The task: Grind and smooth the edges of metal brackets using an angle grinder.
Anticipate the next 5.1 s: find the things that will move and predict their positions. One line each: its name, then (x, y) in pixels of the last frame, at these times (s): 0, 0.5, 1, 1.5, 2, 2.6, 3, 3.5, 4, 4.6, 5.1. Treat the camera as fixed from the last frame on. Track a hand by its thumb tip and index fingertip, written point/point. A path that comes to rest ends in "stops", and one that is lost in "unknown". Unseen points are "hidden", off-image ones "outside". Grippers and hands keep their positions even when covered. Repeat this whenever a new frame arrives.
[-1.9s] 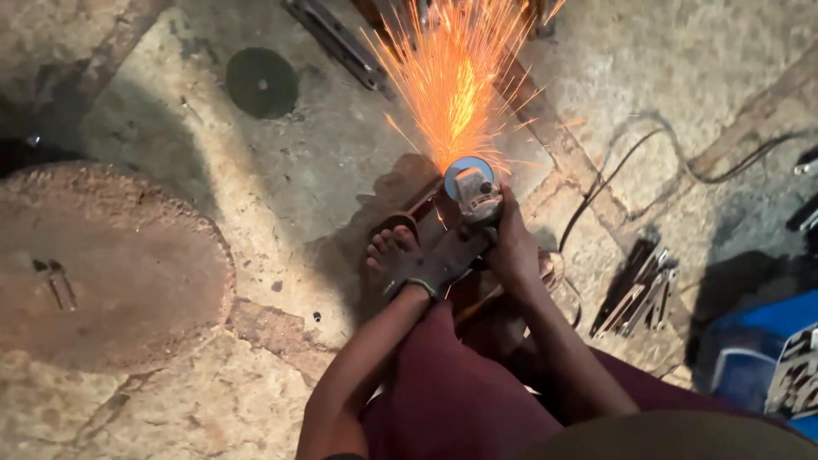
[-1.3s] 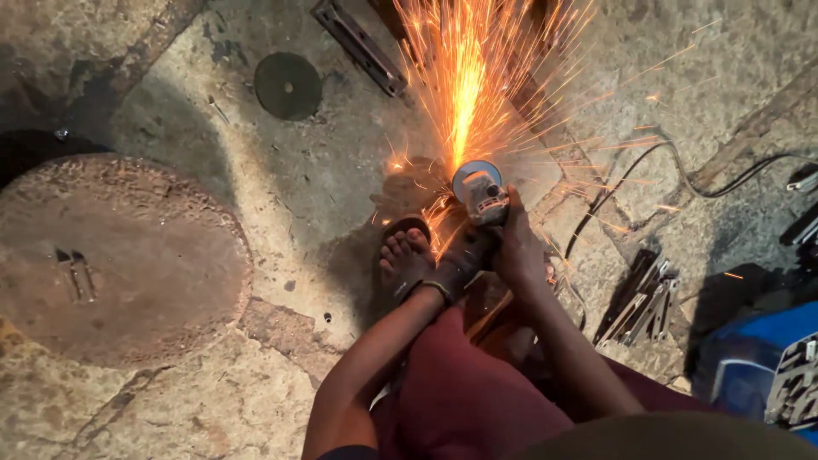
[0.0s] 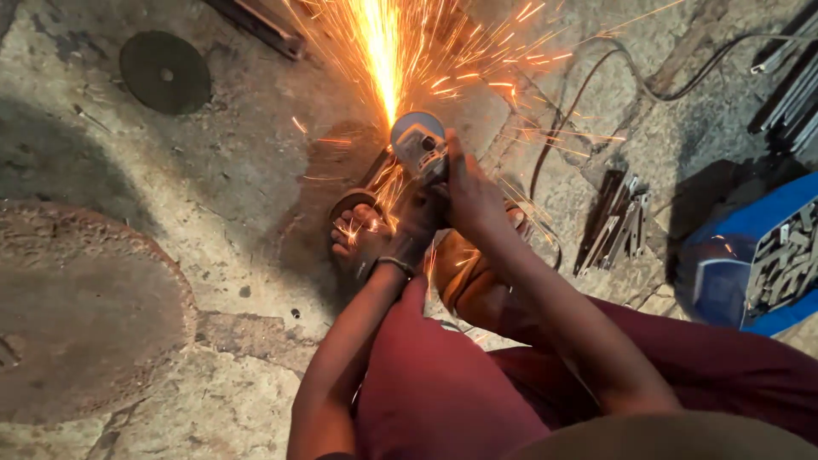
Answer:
angle grinder with blue disc: (426, 158) (429, 163) (424, 163) (421, 163) (417, 161) (417, 156) (409, 163) (421, 158) (426, 150) (422, 146) (418, 148)
left hand: (437, 187)/(443, 191) (434, 195)/(438, 198) (442, 192)/(445, 196) (430, 189)/(440, 205) (415, 186)/(426, 196) (418, 184)/(430, 190) (414, 199)/(420, 192) (433, 181)/(439, 175) (435, 171)/(449, 180) (434, 169)/(446, 174) (439, 172)/(450, 173)
right hand: (444, 199)/(455, 130) (451, 202)/(457, 134) (447, 195)/(456, 134) (440, 195)/(456, 134) (444, 182)/(458, 126) (451, 186)/(457, 123) (442, 196)/(452, 129) (433, 189)/(443, 131) (436, 185)/(445, 127) (426, 181)/(436, 126) (423, 177)/(424, 126)

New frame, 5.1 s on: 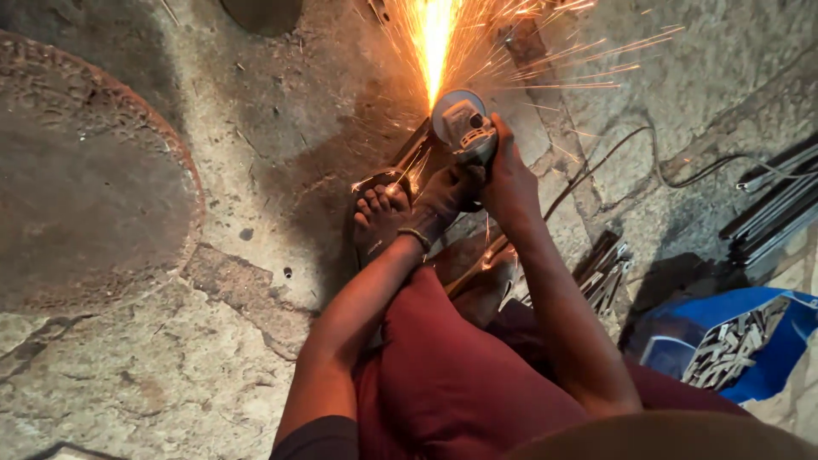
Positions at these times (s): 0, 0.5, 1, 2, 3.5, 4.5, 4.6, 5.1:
left hand: (474, 170)/(481, 175) (468, 173)/(477, 169) (474, 163)/(478, 177) (469, 167)/(477, 170) (456, 162)/(458, 160) (446, 163)/(445, 166) (446, 163)/(449, 163) (459, 174)/(465, 178)

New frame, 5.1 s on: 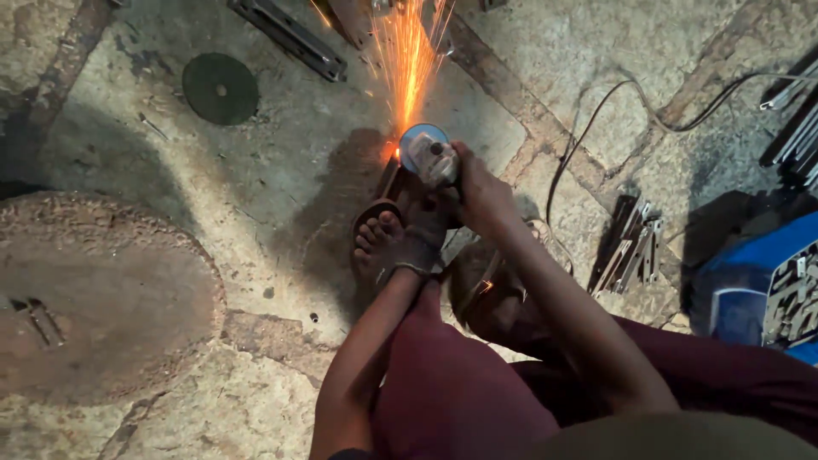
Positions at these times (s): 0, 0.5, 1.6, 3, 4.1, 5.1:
angle grinder with blue disc: (436, 166) (438, 170) (430, 172) (427, 167) (428, 178) (493, 152)
left hand: (444, 193)/(451, 194) (443, 195)/(452, 201) (438, 196)/(448, 195) (442, 218)/(439, 216) (449, 250)/(445, 232) (405, 227)/(389, 184)
right hand: (443, 194)/(461, 140) (443, 196)/(462, 148) (447, 200)/(452, 146) (459, 186)/(465, 139) (464, 205)/(476, 151) (472, 174)/(521, 132)

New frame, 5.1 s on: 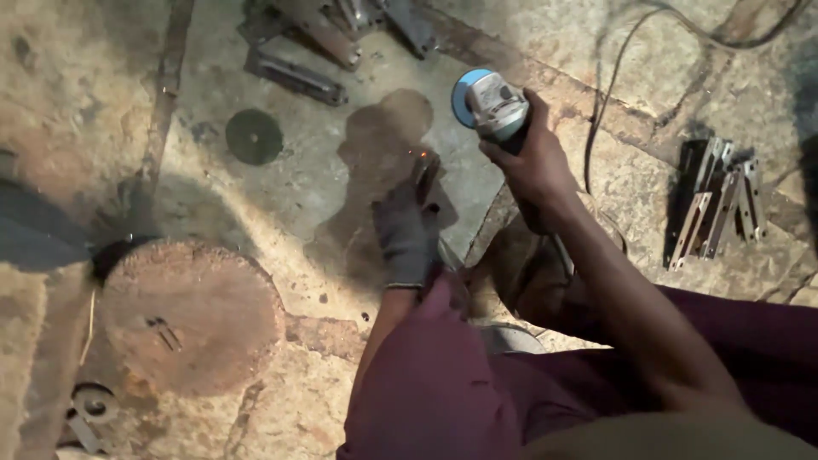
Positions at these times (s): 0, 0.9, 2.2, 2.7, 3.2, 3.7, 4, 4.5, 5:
angle grinder with blue disc: (502, 118) (482, 156) (487, 155) (486, 153) (482, 150) (494, 146) (485, 151) stops
left hand: (435, 210)/(410, 173) (506, 193)/(520, 192) (521, 178)/(533, 179) (517, 175)/(530, 178) (513, 176)/(524, 178) (521, 180)/(525, 191) (512, 176)/(521, 197) (503, 175)/(516, 195) (503, 182)/(511, 187)
right hand: (483, 146)/(532, 87) (506, 185)/(503, 124) (499, 189)/(488, 130) (497, 189)/(484, 130) (487, 189)/(480, 126) (480, 184)/(497, 121) (487, 178)/(497, 119) (471, 183)/(488, 124) (482, 188)/(495, 126)

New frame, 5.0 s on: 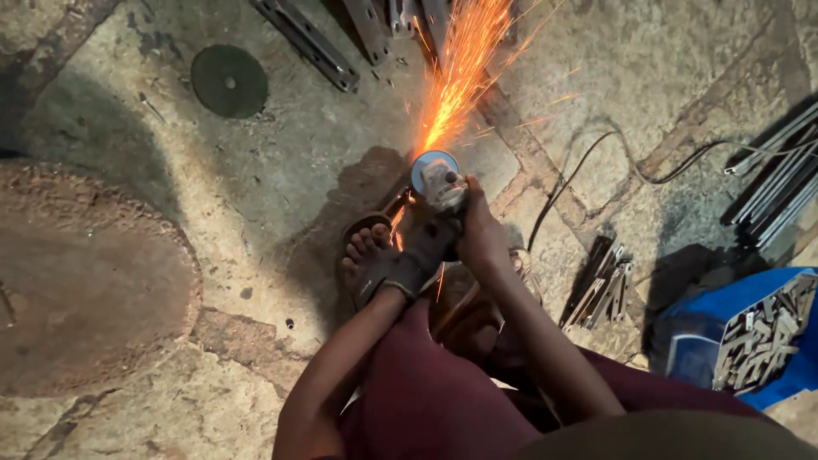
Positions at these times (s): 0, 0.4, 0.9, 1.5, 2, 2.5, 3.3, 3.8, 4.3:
angle grinder with blue disc: (445, 193) (458, 199) (465, 197) (594, 197) (559, 196) (568, 188) (532, 190) (486, 208) (466, 195)
dark metal bracket: (396, 198) (396, 198) (396, 198) (396, 198) (405, 188) (400, 199) (387, 208) (355, 220) (368, 221)
left hand: (451, 223)/(453, 230) (465, 235)/(459, 250) (466, 235)/(467, 248) (455, 258)/(464, 255) (424, 196)/(404, 176) (413, 194)/(399, 181) (406, 194)/(402, 185) (368, 205)/(367, 209) (372, 197)/(364, 223)
right hand: (446, 222)/(475, 174) (462, 226)/(486, 180) (465, 224)/(496, 175) (581, 239)/(614, 175) (547, 227)/(572, 179) (558, 217)/(578, 173) (537, 225)/(543, 168) (495, 232)/(490, 187) (472, 209)/(463, 178)

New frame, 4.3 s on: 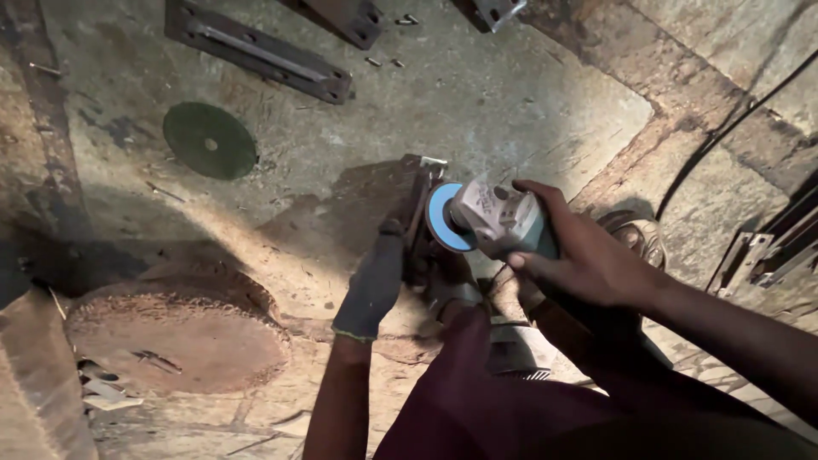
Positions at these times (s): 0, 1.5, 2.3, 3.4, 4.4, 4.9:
angle grinder with blue disc: (511, 224) (505, 221) (542, 217) (548, 205) (497, 211) (496, 214)
dark metal bracket: (418, 204) (419, 212) (382, 198) (387, 156) (406, 198) (409, 207)
left hand: (392, 220)/(405, 222) (394, 230)/(405, 237) (419, 240)/(414, 217) (394, 195)/(354, 159) (383, 228)/(384, 206) (381, 211)/(392, 217)
right hand: (510, 261)/(517, 175) (513, 238)/(509, 182) (549, 270)/(551, 187) (543, 253)/(569, 160) (501, 247)/(504, 172) (505, 246)/(506, 181)

